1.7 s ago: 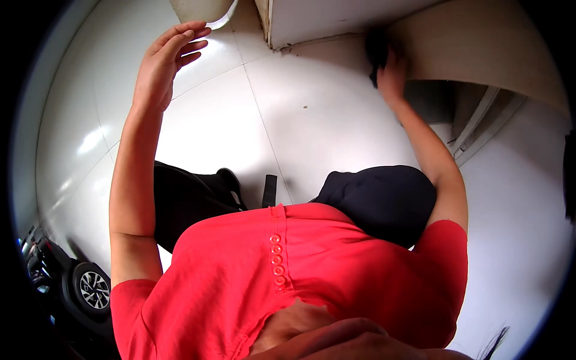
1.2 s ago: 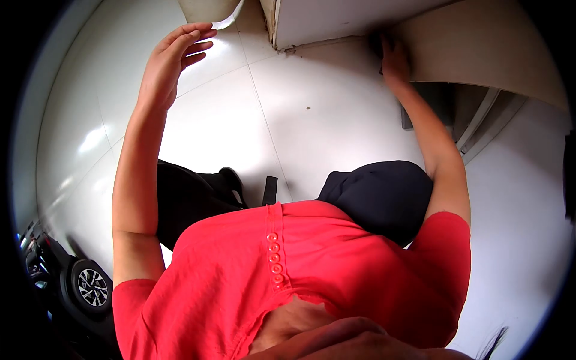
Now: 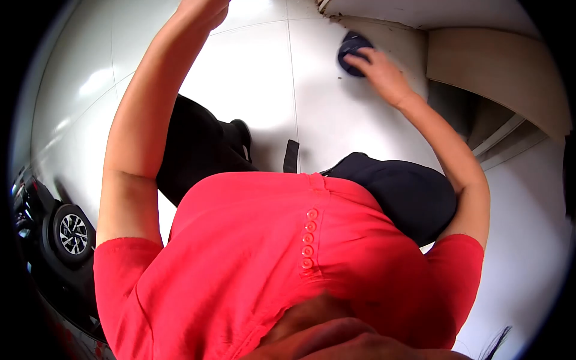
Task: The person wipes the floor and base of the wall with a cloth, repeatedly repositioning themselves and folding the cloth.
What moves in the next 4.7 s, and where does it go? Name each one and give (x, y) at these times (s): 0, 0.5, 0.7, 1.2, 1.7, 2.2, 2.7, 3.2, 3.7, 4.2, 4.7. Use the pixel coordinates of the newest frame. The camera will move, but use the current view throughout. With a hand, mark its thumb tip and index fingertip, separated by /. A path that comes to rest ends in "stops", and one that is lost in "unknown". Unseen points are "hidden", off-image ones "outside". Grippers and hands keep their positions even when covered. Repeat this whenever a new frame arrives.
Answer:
dark navy cloth: (355, 52) (401, 44) (363, 30) (402, 29) (418, 41) (414, 36) (373, 23) (318, 33) (411, 33) (404, 44) (398, 78)
right hand: (372, 73)/(349, 58) (411, 55)/(400, 41) (378, 40)/(360, 25) (405, 39)/(400, 28) (418, 53)/(415, 37) (418, 47)/(419, 34) (374, 37)/(368, 23) (327, 45)/(310, 35) (416, 45)/(410, 32) (407, 56)/(406, 44) (399, 71)/(404, 57)

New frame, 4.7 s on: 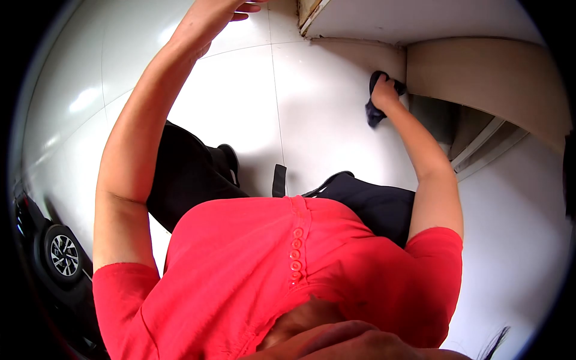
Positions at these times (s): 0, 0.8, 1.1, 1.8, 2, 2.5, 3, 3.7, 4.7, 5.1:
dark navy cloth: (378, 95) (327, 52) (302, 62) (385, 61) (331, 68) (239, 53) (186, 40) (169, 34) (267, 42) (307, 73)
left hand: outside outside outside outside outside (210, 30)/(218, 36) (174, 30)/(174, 30) (182, 33)/(157, 25) (257, 56)/(280, 33) (292, 78)/(306, 65)
right hand: (378, 88)/(384, 73) (329, 69)/(318, 48) (310, 79)/(293, 70) (380, 68)/(376, 56) (327, 88)/(316, 67) (235, 55)/(250, 27) (274, 71)/(279, 52) (301, 83)/(330, 56) (312, 86)/(337, 59) (327, 77)/(336, 57)

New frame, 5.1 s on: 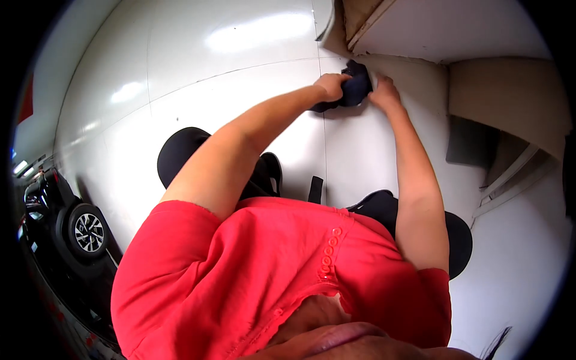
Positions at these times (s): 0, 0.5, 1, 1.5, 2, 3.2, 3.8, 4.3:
dark navy cloth: (351, 87) (300, 78) (288, 82) (307, 92) (431, 66) (430, 110) (430, 82) (337, 132)
left hand: (336, 91)/(351, 79) (303, 69)/(302, 66) (289, 72)/(290, 80) (286, 30)/(298, 29) (286, 25)/(301, 26) (280, 28)/(298, 26) (273, 24)/(290, 22) (267, 19)/(285, 15)
right hand: (370, 92)/(379, 72) (337, 52)/(332, 55) (293, 94)/(291, 61) (309, 114)/(291, 101) (435, 80)/(428, 59) (428, 116)/(419, 101) (432, 81)/(438, 64) (345, 152)/(332, 154)

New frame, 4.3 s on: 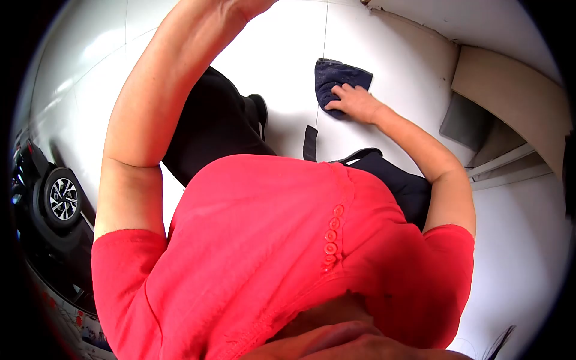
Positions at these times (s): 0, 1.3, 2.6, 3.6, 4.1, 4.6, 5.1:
dark navy cloth: (339, 84) (340, 44) outside outside outside outside outside
right hand: (345, 106)/(330, 106) (339, 70)/(318, 57) outside outside outside outside outside

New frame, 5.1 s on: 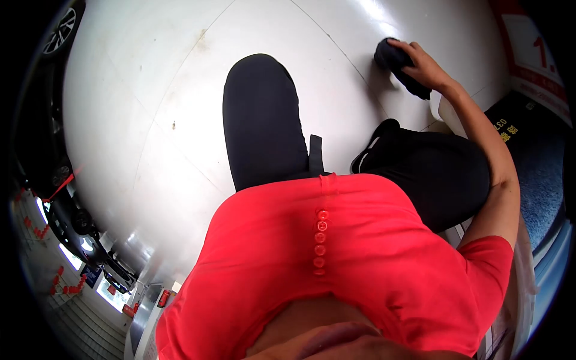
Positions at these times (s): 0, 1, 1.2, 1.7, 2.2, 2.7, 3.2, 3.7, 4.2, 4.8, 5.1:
dark navy cloth: (398, 65) (414, 9) (466, 56) (430, 51) (451, 56) (443, 122) (474, 101) (470, 73) (471, 71) (496, 85) (462, 119)
left hand: (231, 168)/(234, 168) (234, 147)/(238, 150) (235, 144)/(239, 148) unknown
right hand: (406, 68)/(390, 41) (405, 21)/(409, 7) (456, 55)/(467, 51) (423, 72)/(433, 50) (454, 70)/(455, 53) (423, 114)/(443, 119) (471, 97)/(488, 96) (460, 81)/(467, 61) (457, 80)/(468, 60) (493, 81)/(507, 86) (448, 110)/(461, 123)

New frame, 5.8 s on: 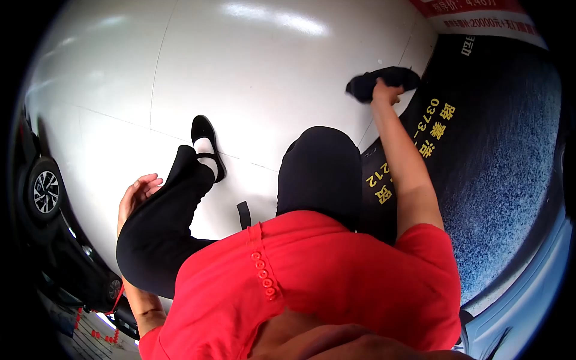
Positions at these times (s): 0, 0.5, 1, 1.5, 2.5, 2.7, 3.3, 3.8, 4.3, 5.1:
dark navy cloth: (383, 83) (382, 49) (393, 20) (349, 8) (313, 34) (297, 31) (235, 155) (267, 50) (284, 70) (209, 36)
left hand: (136, 181)/(155, 177) (136, 180)/(153, 176) (137, 182)/(152, 178) (135, 184)/(151, 177) (136, 188)/(150, 181) (137, 188)/(150, 180) (133, 160)/(149, 158) (160, 86)/(167, 84) (159, 88)/(148, 69) (144, 85)/(129, 70)
right hand: (376, 77)/(400, 88) (371, 64)/(389, 45) (383, 30)/(390, 11) (342, 20)/outside (320, 56)/(306, 34) (314, 49)/(297, 30) (240, 162)/(235, 168) (278, 67)/(268, 44) (280, 92)/(282, 63) (203, 79)/(204, 51)

